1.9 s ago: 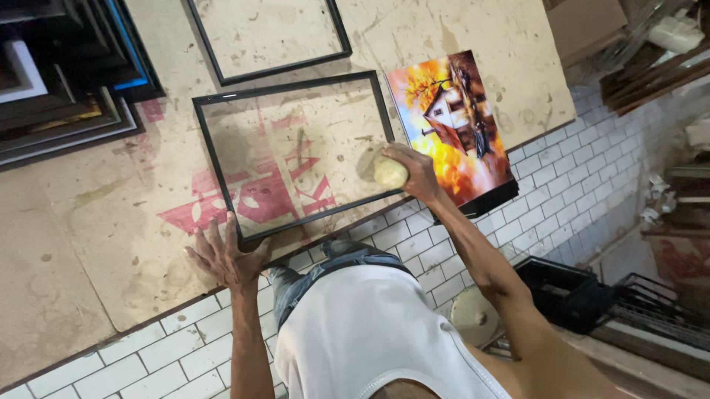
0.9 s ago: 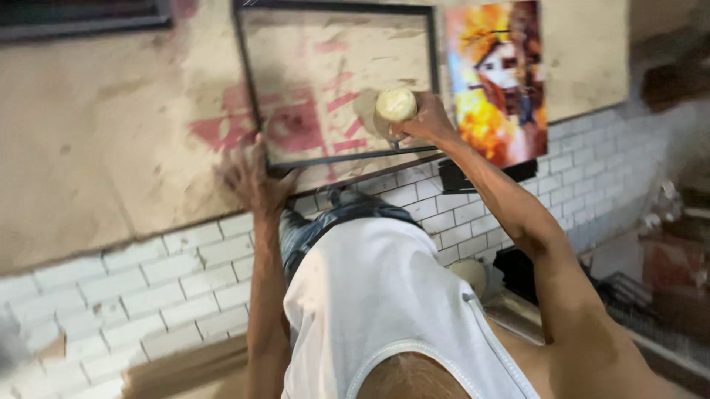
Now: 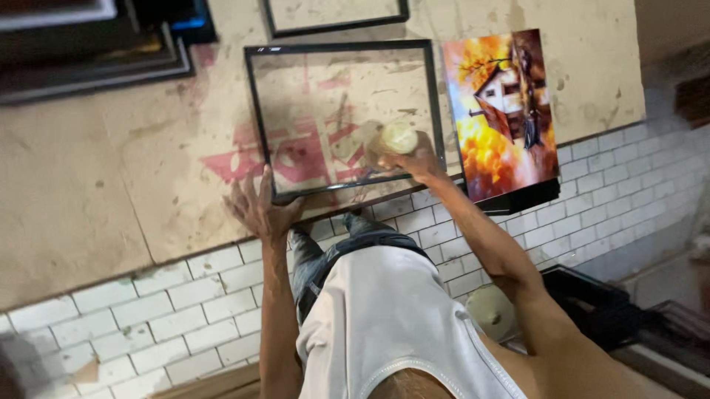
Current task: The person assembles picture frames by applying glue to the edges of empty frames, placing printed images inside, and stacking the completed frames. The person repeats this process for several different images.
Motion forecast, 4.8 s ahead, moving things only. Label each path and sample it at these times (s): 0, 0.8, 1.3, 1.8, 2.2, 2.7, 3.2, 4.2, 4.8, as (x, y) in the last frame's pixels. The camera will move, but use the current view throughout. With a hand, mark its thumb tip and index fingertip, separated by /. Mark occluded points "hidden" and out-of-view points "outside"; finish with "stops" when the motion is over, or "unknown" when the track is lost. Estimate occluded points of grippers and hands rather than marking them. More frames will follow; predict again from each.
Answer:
glue bottle with purple nozzle: (396, 141) (451, 2) (451, 8) stops
autumn cottage print: (500, 114) (500, 114) (500, 114) (482, 117) (480, 115) (481, 118) (502, 116) (487, 116) (472, 121)
left hand: (303, 198)/(269, 167) (297, 201)/(255, 171) (394, 196)/(388, 168) (457, 206)/(471, 192) (461, 206)/(484, 182) (459, 211)/(484, 177) (477, 197)/(489, 150) (481, 170)/(486, 141) (473, 174)/(478, 148)
right hand: (384, 159)/(382, 142) outside (506, 55)/(492, 61) (556, 179)/(558, 168) (557, 174)/(557, 168) (553, 154)/(556, 152) (442, 37)/(443, 27) outside (539, 12)/(548, 22)

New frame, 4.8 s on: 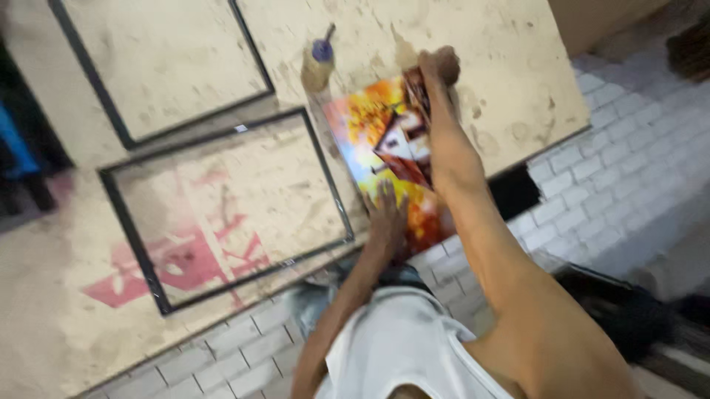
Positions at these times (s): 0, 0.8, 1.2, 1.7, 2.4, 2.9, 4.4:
thin black picture frame: (230, 209) (230, 209) (230, 209) (230, 209) (230, 209) (230, 209) (224, 190)
autumn cottage print: (395, 162) (399, 159) (415, 156) (482, 80) (218, 230) (226, 212) (216, 194)
left hand: (403, 220)/(403, 192) (401, 222)/(406, 193) (406, 237)/(414, 191) (306, 225)/(306, 203) (143, 271)/(113, 256) (151, 231)/(118, 210) (161, 332)/(132, 303)
right hand: (421, 47)/(437, 53) (430, 33)/(453, 35) (429, 45)/(429, 34) (693, 21)/outside (349, 228)/(347, 203) (342, 224)/(349, 193) (365, 203)/(364, 179)

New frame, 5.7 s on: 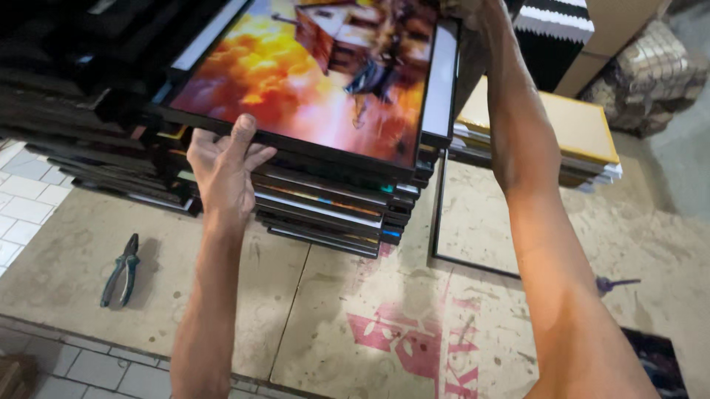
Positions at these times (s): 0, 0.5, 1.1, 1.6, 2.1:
glue bottle with purple nozzle: (600, 286) (600, 286) (600, 286) (581, 295) (691, 360)
thin black picture frame: (314, 67) (306, 81) hidden hidden hidden
autumn cottage print: (314, 61) (310, 79) hidden hidden hidden
thin black picture frame: (486, 213) (486, 213) (486, 213) (490, 222) (499, 300)
left hand: (245, 115)/(234, 104) (245, 87)/(230, 98) (246, 177)/(243, 174) (466, 271)/(466, 258) (524, 398)/(520, 375)

